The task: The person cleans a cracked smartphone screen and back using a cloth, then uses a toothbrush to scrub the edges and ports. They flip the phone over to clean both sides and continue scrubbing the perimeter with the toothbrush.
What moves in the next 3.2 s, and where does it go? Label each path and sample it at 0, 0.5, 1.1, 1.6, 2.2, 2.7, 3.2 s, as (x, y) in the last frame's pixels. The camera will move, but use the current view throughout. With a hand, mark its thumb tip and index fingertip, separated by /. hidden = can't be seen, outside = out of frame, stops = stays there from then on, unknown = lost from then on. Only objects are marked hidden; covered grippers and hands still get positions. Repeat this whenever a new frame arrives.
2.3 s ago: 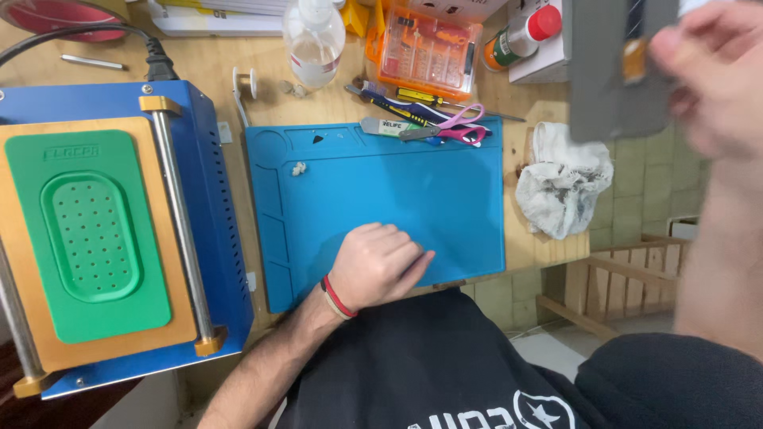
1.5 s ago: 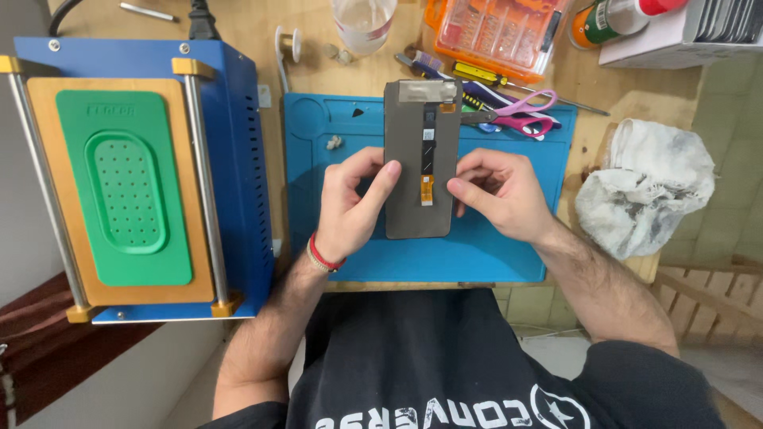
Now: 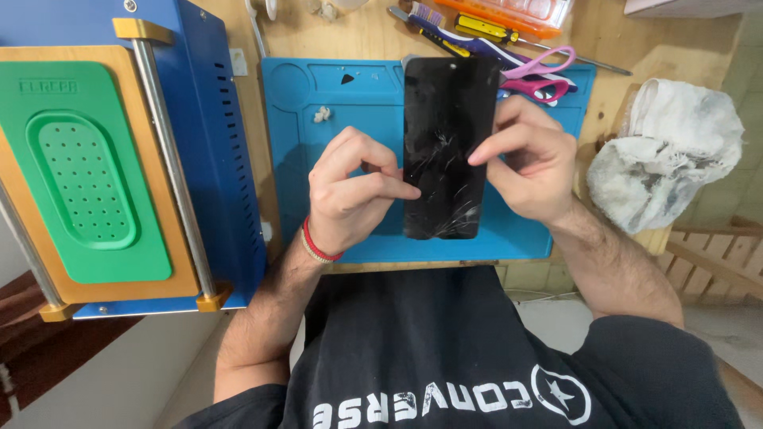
cracked black smartphone screen: (447, 148) (423, 159) (411, 195) (396, 176) (396, 177) (382, 162) (362, 166)
stained white cloth: (662, 158) (662, 158) (662, 158) (668, 169) (551, 260) (380, 146) (461, 268)
left hand: (408, 164)/(420, 200) (376, 152)/(436, 131) (341, 148)/(438, 141) (325, 147)/(416, 122) (338, 147)/(420, 117) (331, 152)/(394, 89) (295, 147)/(360, 77)
right hand: (471, 152)/(475, 164) (466, 178)/(502, 180) (706, 181)/(712, 176) (680, 173)/(707, 183) (565, 277)/(636, 256) (346, 174)/(336, 156) (452, 269)/(434, 253)

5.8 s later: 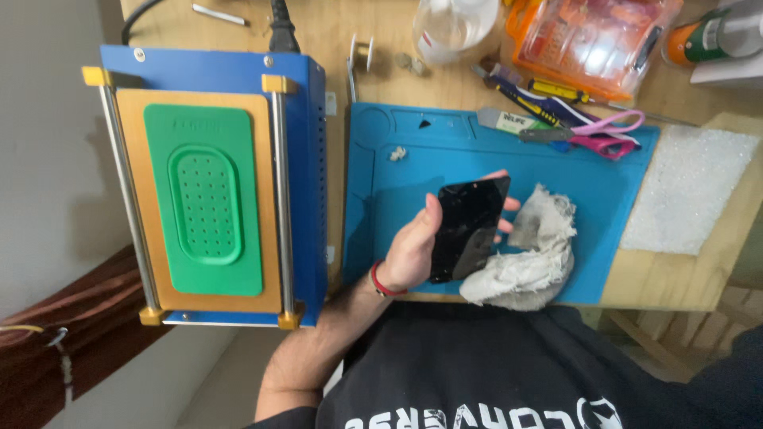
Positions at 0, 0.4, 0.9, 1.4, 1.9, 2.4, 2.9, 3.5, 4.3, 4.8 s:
cracked black smartphone screen: (467, 228) (454, 233) (483, 239) (456, 232) (477, 258) (485, 294) (482, 298) (491, 237) (480, 226) (480, 241)
stained white cloth: (531, 256) (507, 284) (581, 284) (472, 325) (502, 221) (476, 186) (560, 299) (544, 270) (487, 235) (503, 225)
left hand: (433, 198)/(503, 185) (405, 191)/(486, 176) (445, 203)/(519, 198) (404, 211)/(481, 161) (451, 214)/(516, 213) (455, 202)/(493, 192) (443, 193)/(478, 221) (458, 202)/(522, 208) (440, 194)/(511, 194) (453, 206)/(511, 201)
right hand: (601, 118)/(622, 64) (488, 335)/(505, 284) (585, 288)/(603, 283) (473, 325)/(468, 308) (504, 226)/(503, 209) (483, 190)/(462, 183) (544, 309)/(553, 246) (510, 248)/(522, 236) (466, 280)/(457, 267) (494, 251)/(488, 227)

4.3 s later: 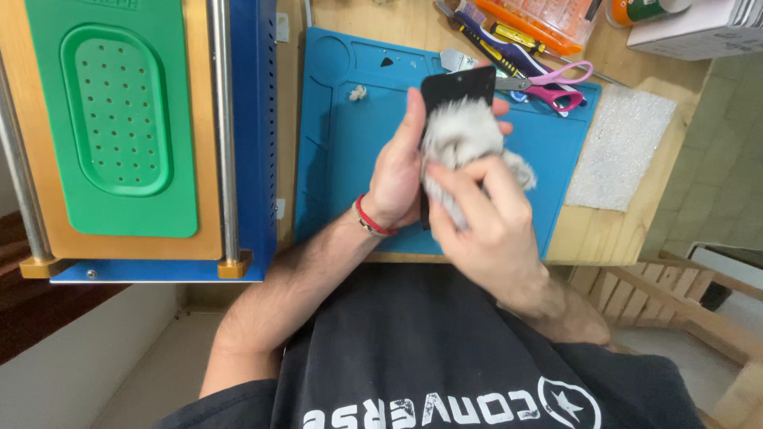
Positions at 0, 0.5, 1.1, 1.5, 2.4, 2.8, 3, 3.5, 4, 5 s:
cracked black smartphone screen: (457, 143) (456, 160) (450, 149) (438, 148) (463, 180) (464, 187) (463, 185) (457, 178) (430, 139) (498, 116)
stained white cloth: (467, 145) (490, 124) (483, 259) (628, 158) (648, 142) stops
purple and white toothbrush: (509, 52) (509, 52) (509, 52) (509, 52) (509, 52) (519, 54) (518, 56) (618, 34) (539, 137) (643, 132)
left hand: (415, 102)/(492, 107) (430, 115)/(491, 117) (395, 99)/(479, 66) (382, 100)/(466, 63) (448, 121)/(501, 128) (431, 124)/(512, 138) (423, 122)/(508, 129) (413, 113)/(499, 114) (367, 95)/(451, 68) (386, 142)/(456, 106)
right hand: (440, 200)/(432, 183) (477, 158)/(473, 126) (502, 255)/(480, 260) (667, 174)/(671, 158) (512, 56)/(532, 53) (508, 71)/(524, 55) (512, 72)/(528, 59) (673, 21)/outside (496, 176)/(493, 166) (560, 162)/(574, 148)

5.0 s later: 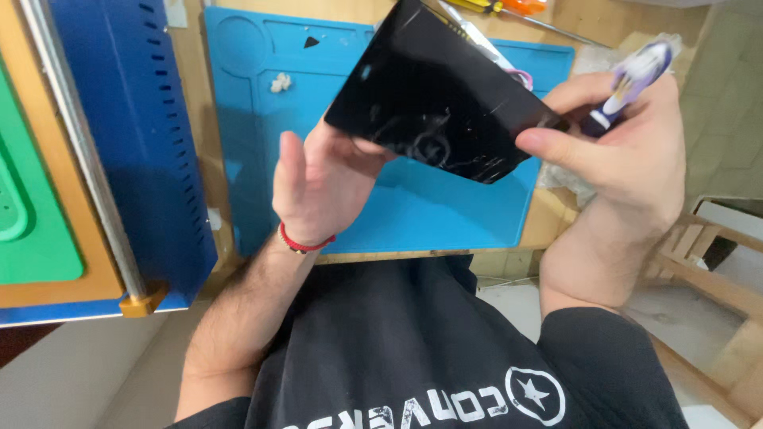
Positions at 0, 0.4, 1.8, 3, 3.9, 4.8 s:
cracked black smartphone screen: (439, 98) (444, 211) (402, 200) (400, 206) stops
purple and white toothbrush: (610, 110) (512, 144) (523, 99) (510, 93) (503, 103) (511, 103)
left hand: (295, 146)/(385, 91) (454, 231)/(467, 108) (438, 182)/(448, 173) (440, 182)/(450, 167) (441, 191)/(451, 181) (445, 189)/(449, 178)
right hand: (521, 145)/(538, 127) (445, 181)/(456, 159) (463, 135)/(545, 125) (444, 165)/(502, 146) (426, 198)/(498, 165) (425, 186)/(508, 165)

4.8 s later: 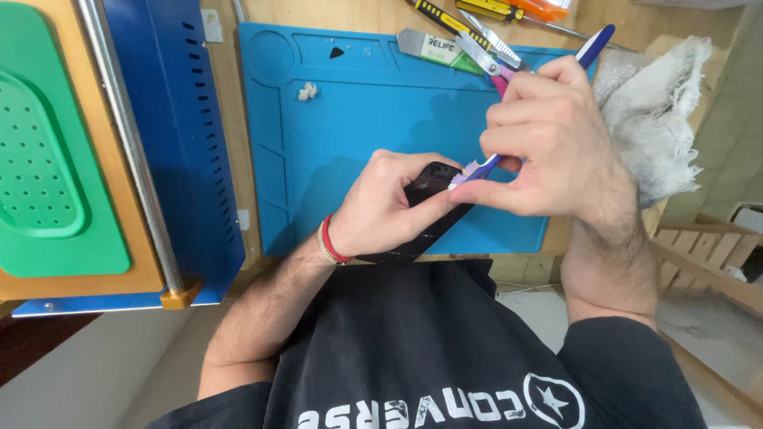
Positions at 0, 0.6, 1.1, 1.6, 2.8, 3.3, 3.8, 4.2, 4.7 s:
purple and white toothbrush: (533, 114) (538, 109) (595, 91) (538, 119) (631, 81) (542, 113) (530, 116) (523, 122) (588, 102)
right hand: (445, 193)/(529, 174) (448, 186)/(530, 170) (494, 153)/(553, 141) (453, 193)/(504, 174) (547, 151)/(588, 142) (457, 195)/(523, 170) (448, 199)/(511, 174) (456, 204)/(513, 172) (504, 162)/(555, 148)

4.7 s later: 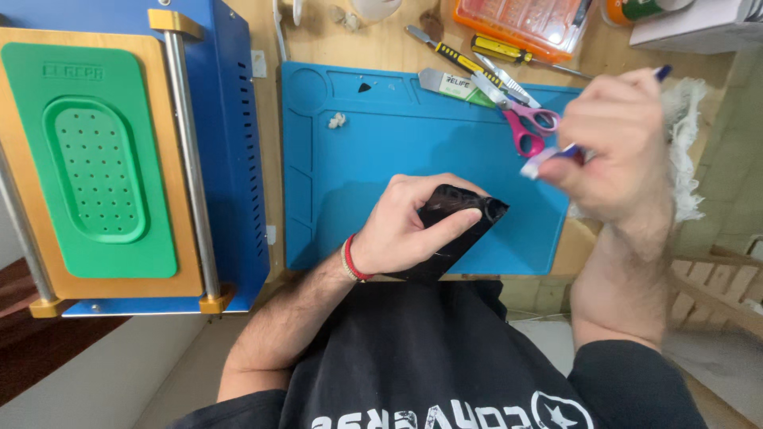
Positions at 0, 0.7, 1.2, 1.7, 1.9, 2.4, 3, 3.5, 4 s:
cracked black smartphone screen: (447, 232) (432, 221) (440, 241) (479, 215) (483, 218) (438, 166) (569, 99) (554, 103) (550, 101)
purple and white toothbrush: (594, 131) (555, 165) (565, 203) (578, 169) (569, 180) (573, 189) (581, 174) (583, 162) (580, 158)
left hand: (481, 217)/(489, 208) (451, 193)/(449, 177) (465, 221)/(476, 191) (467, 207)/(498, 212) (476, 217)/(488, 203) (476, 239)/(509, 226) (457, 193)/(472, 185) (471, 197)/(479, 188) (462, 194)/(478, 182)
right hand: (518, 184)/(565, 172) (558, 215)/(535, 181) (485, 205)/(482, 193) (486, 187)/(506, 179) (482, 206)/(499, 191) (586, 221)/(527, 218) (506, 192)/(521, 163) (509, 172)/(523, 133) (508, 165)/(525, 113)

